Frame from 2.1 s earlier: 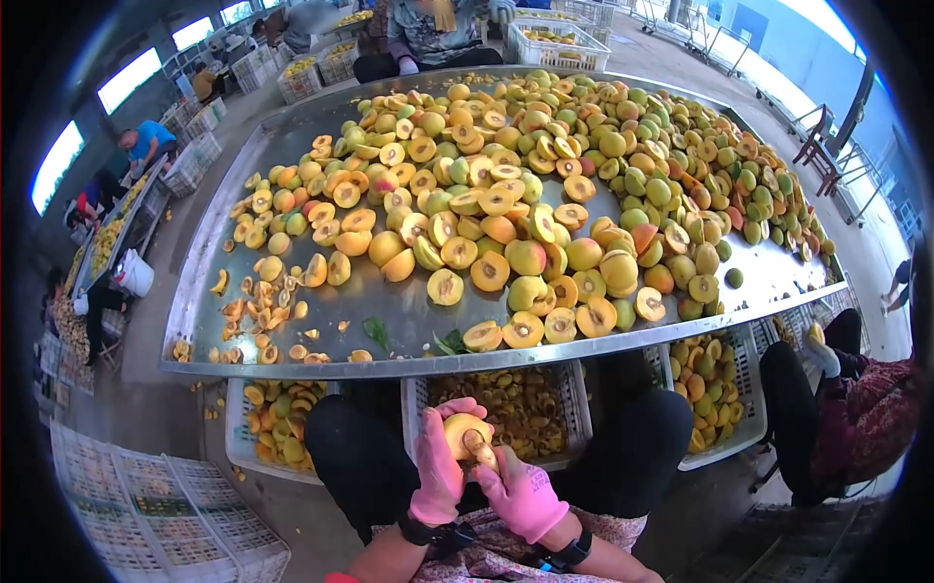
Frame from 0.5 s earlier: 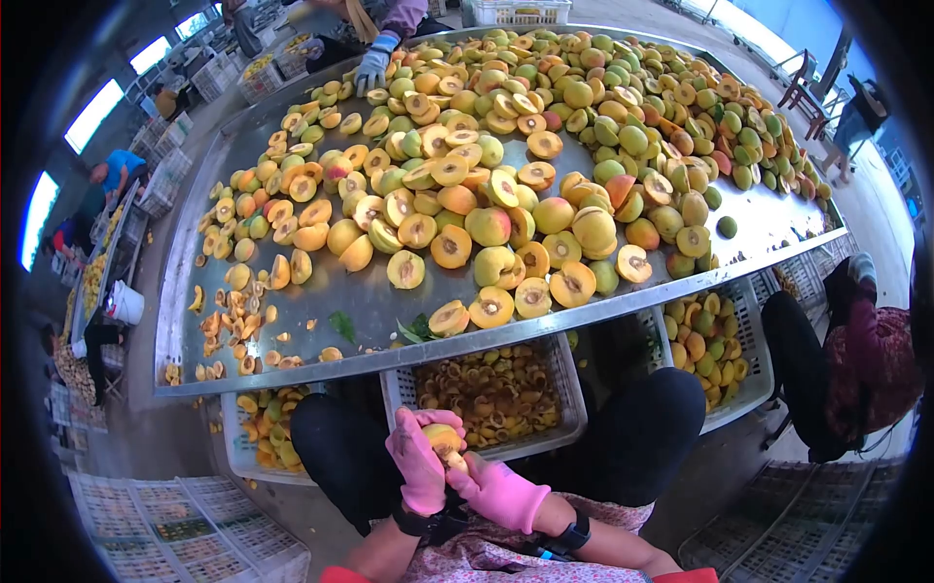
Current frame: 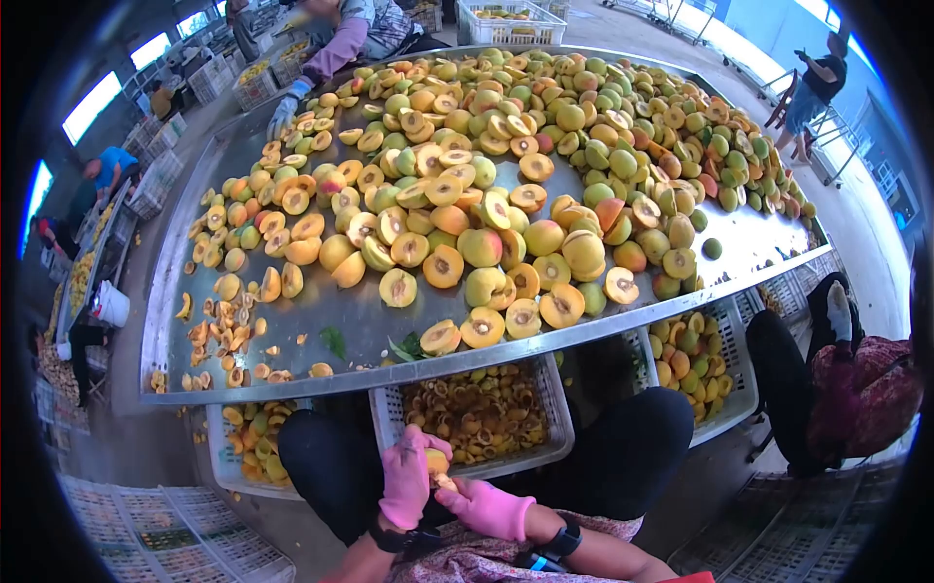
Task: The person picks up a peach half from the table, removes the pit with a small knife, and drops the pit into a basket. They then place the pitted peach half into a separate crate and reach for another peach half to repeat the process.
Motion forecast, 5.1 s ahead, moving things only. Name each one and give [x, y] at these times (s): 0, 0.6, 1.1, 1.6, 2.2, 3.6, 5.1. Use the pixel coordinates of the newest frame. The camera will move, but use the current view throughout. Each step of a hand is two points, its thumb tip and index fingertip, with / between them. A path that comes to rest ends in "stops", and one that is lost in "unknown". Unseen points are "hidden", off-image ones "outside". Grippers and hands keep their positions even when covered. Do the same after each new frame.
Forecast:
small pitting knife: [445, 482] [438, 481] [440, 484] [437, 486] [442, 485] [426, 496] [433, 483]
yellow peach half: [435, 462] [419, 459] [424, 464] [423, 466] [430, 467] [412, 476] [376, 456]
left hand: [405, 427]/[438, 452] [371, 434]/[427, 448] [385, 431]/[433, 456] [382, 430]/[434, 456] [405, 437]/[434, 451] [369, 451]/[415, 460] [333, 426]/[368, 425]
right hand: [436, 493]/[445, 496] [429, 488]/[436, 491] [432, 493]/[436, 501] [429, 496]/[434, 496] [444, 486]/[454, 516] [419, 504]/[434, 524] [422, 500]/[437, 483]

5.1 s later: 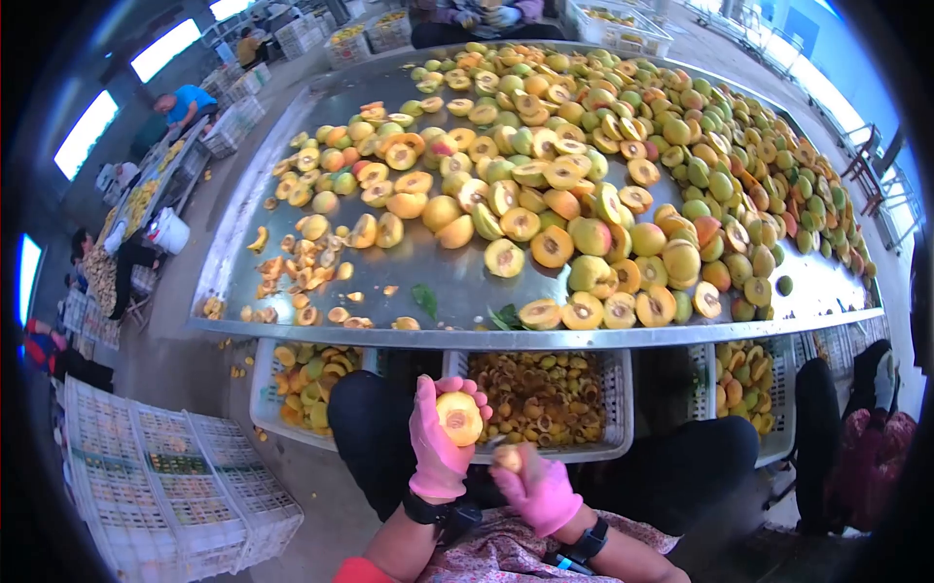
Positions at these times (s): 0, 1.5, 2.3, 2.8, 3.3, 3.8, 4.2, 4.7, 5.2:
small pitting knife: [505, 456] [532, 412] [525, 443] [523, 453] [529, 462] [538, 463] [569, 437] [547, 438] [549, 439]
yellow-orange peach half: [363, 232] [376, 244] [510, 425] [522, 434] [534, 442] [548, 440] [505, 413] hidden hidden
yellow-green peach half: [505, 259] [505, 259] [505, 259] [505, 259] [505, 259] [505, 259] [505, 259] [505, 259] [530, 268]
left hand: [421, 380]/[457, 385] [376, 257]/[366, 226] [472, 393]/[514, 387] [489, 404]/[527, 405] [529, 409]/[544, 436] [536, 392]/[557, 436] [468, 373]/[500, 375] [446, 286]/[433, 268] [544, 272]/[533, 254]
right hand: [491, 471]/[508, 457] [527, 418]/[526, 433] [516, 463]/[533, 450] [514, 468]/[528, 459] [524, 471]/[525, 478] [538, 466]/[534, 490] [571, 438]/[550, 459] [545, 443]/[535, 461] [544, 450]/[542, 461]

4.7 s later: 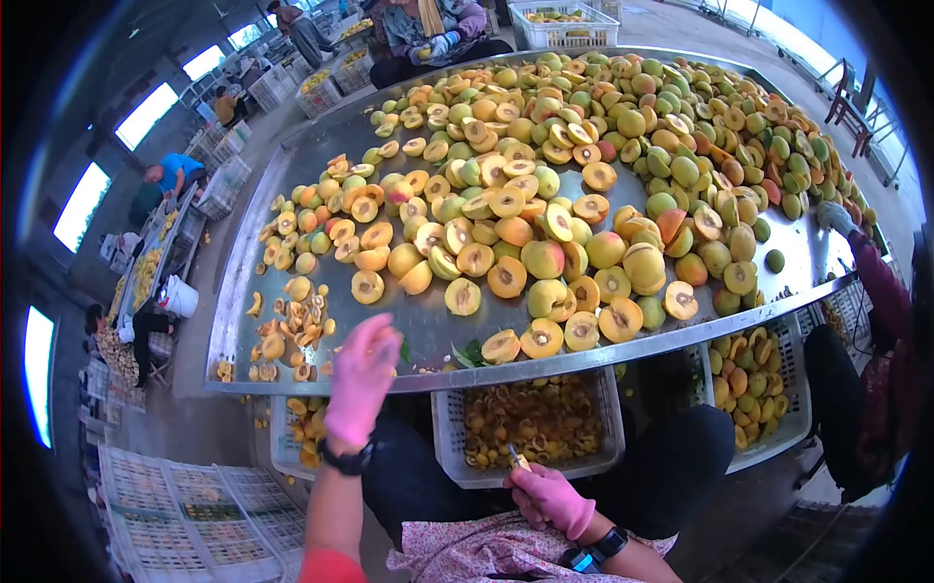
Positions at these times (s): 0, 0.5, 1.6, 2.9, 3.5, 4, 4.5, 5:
small pitting knife: [520, 463] [523, 464] [500, 473] [511, 492] [539, 478] [546, 476] [528, 461] [509, 470]
yellow-green peach half: [463, 297] [476, 308] [489, 448] [501, 466] hidden hidden hidden hidden
blushed orange peach half: [416, 278] [416, 278] [416, 278] [416, 278] [416, 278] [418, 273] [506, 454] [492, 460]
left hand: [392, 341]/[385, 324] [486, 311]/[478, 293] [458, 429]/[498, 431] [471, 437]/[521, 456] [331, 408]/[322, 395] [426, 291]/[414, 255] [483, 430]/[519, 433] [459, 432]/[505, 432]
right hand: [517, 469]/[511, 485] [518, 475]/[520, 485] [492, 489]/[506, 481] [521, 483]/[515, 516] [535, 487]/[553, 466] [539, 488]/[556, 475] [515, 476]/[524, 445] [503, 485]/[520, 482]

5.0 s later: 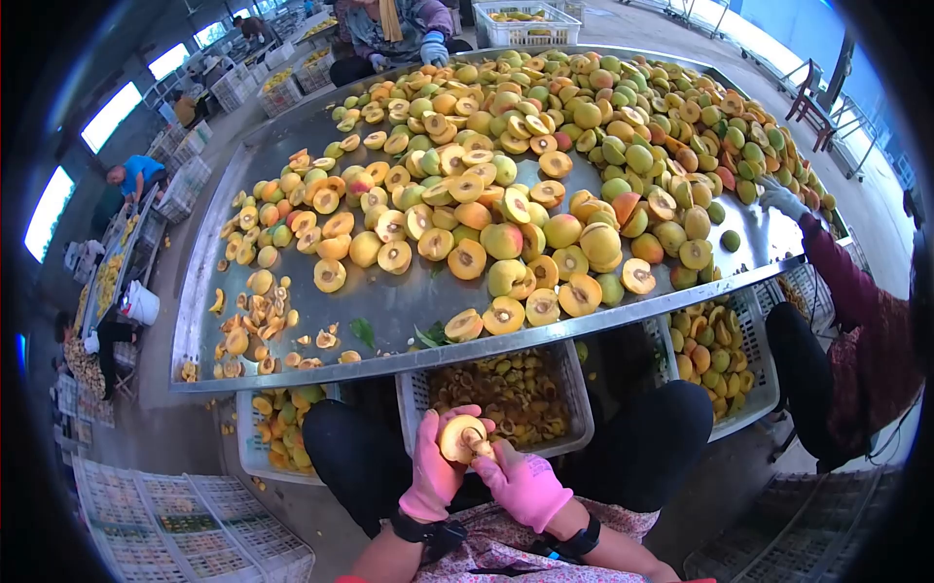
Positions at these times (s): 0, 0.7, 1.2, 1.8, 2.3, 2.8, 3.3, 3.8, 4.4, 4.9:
small pitting knife: [482, 447] [480, 462] [491, 473] [510, 439] [499, 454] [481, 444] [479, 442] [480, 456] [489, 463] [496, 423]
blushed orange peach half: [463, 439] [476, 441] [486, 438] hidden hidden hidden hidden hidden hidden hidden
large orange peach half: [334, 246] [334, 246] [334, 246] [334, 246] [314, 237] [384, 369] [458, 426] [471, 433] [480, 432] [464, 426]
left hand: [428, 411]/[473, 409] [456, 420]/[482, 430] [457, 421]/[494, 428] [281, 346]/[266, 335] [345, 238]/[329, 236] [351, 350]/[382, 337] [412, 407]/[452, 395] [444, 406]/[475, 416] [432, 391]/[492, 414] [450, 430]/[468, 408]
right hand: [477, 463]/[493, 460] [477, 469]/[474, 487] [495, 462]/[495, 494] [505, 453]/[523, 438] [495, 463]/[509, 456] [476, 459]/[487, 446] [472, 457]/[479, 447] [475, 465]/[471, 468] [498, 454]/[494, 489] [475, 442]/[483, 426]

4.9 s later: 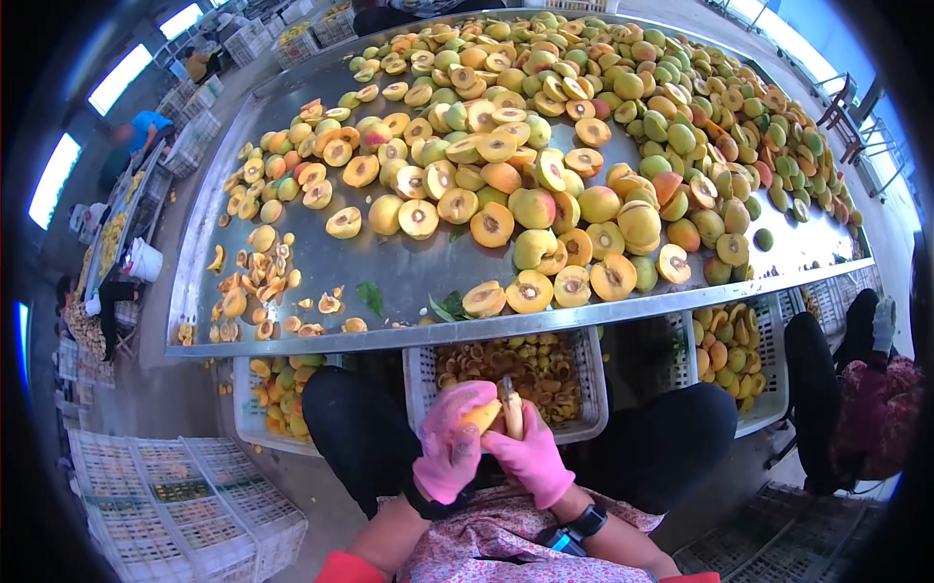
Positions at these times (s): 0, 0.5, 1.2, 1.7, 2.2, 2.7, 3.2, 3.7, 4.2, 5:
small pitting knife: [512, 411] [550, 395] [536, 394] [522, 411] [489, 428] [491, 444] [492, 449] [489, 448] [496, 448] [497, 468]
large orange peach half: [480, 417] [343, 417] hidden hidden hidden hidden hidden hidden hidden hidden
pale green-yellow peach half: [419, 219] [419, 219] [419, 219] [422, 232] [473, 408] [487, 422] [491, 429] [483, 427] [489, 428] [499, 443]
left hand: [467, 425]/[485, 396] [295, 398]/[337, 386] [379, 227]/[367, 213] [432, 223]/[427, 214] [436, 379]/[474, 375] [465, 390]/[497, 406] [481, 387]/[503, 419] [438, 386]/[496, 412] [464, 395]/[500, 408] [458, 401]/[518, 430]
right hand: [489, 432]/[498, 413] [525, 408]/[542, 391] [527, 407]/[528, 397] [515, 426]/[518, 421] [484, 448]/[497, 435] [485, 460]/[498, 457] [488, 461]/[487, 468] [484, 460]/[482, 469] [496, 459]/[496, 473] [500, 475]/[498, 497]

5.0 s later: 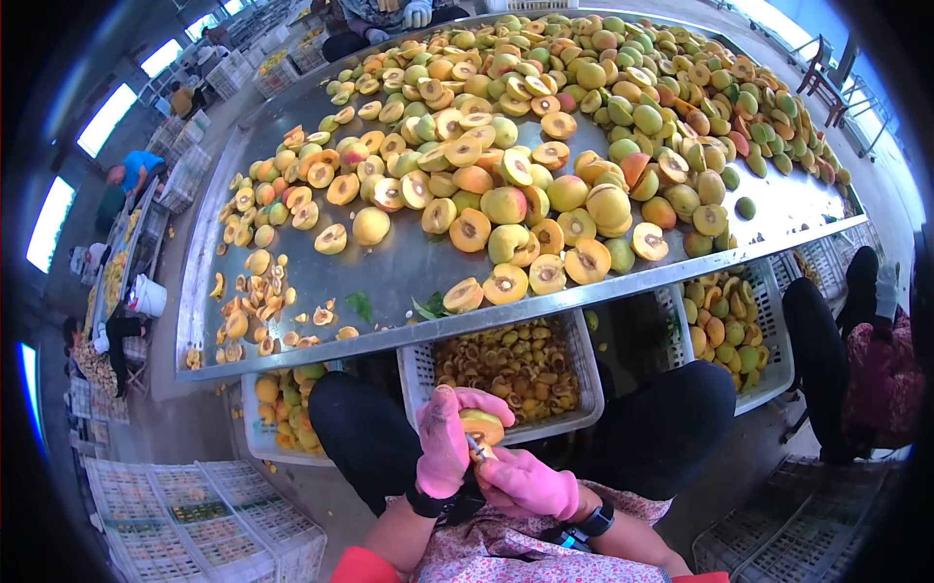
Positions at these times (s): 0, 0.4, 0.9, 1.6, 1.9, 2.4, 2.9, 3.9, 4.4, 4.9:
small pitting knife: [483, 455] [477, 468] [517, 434] [502, 428] [504, 408] [495, 428] [499, 442] [477, 453] [502, 448] [494, 421]
pale green-yellow peach half: [480, 429] [478, 448] [323, 428] hidden hidden hidden hidden hidden hidden hidden
round pale yellow peach half: [371, 226] [371, 226] [371, 226] [376, 219] [379, 295] [474, 417] [483, 423] [473, 423] [443, 408] [278, 439]
left hand: [434, 388]/[501, 416] [447, 410]/[497, 441] [278, 415]/[317, 397] [391, 231]/[366, 201] [346, 263]/[397, 260] [442, 399]/[480, 381] [477, 407]/[492, 393] [436, 394]/[485, 409] [392, 375]/[445, 377] [283, 435]/[275, 426]
right hand: [486, 461]/[488, 485] [482, 472]/[491, 494] [512, 439]/[527, 422] [500, 439]/[514, 432] [496, 425]/[503, 417] [488, 451]/[503, 446] [490, 456]/[501, 457] [470, 460]/[469, 478] [510, 446]/[502, 478] [494, 431]/[489, 434]

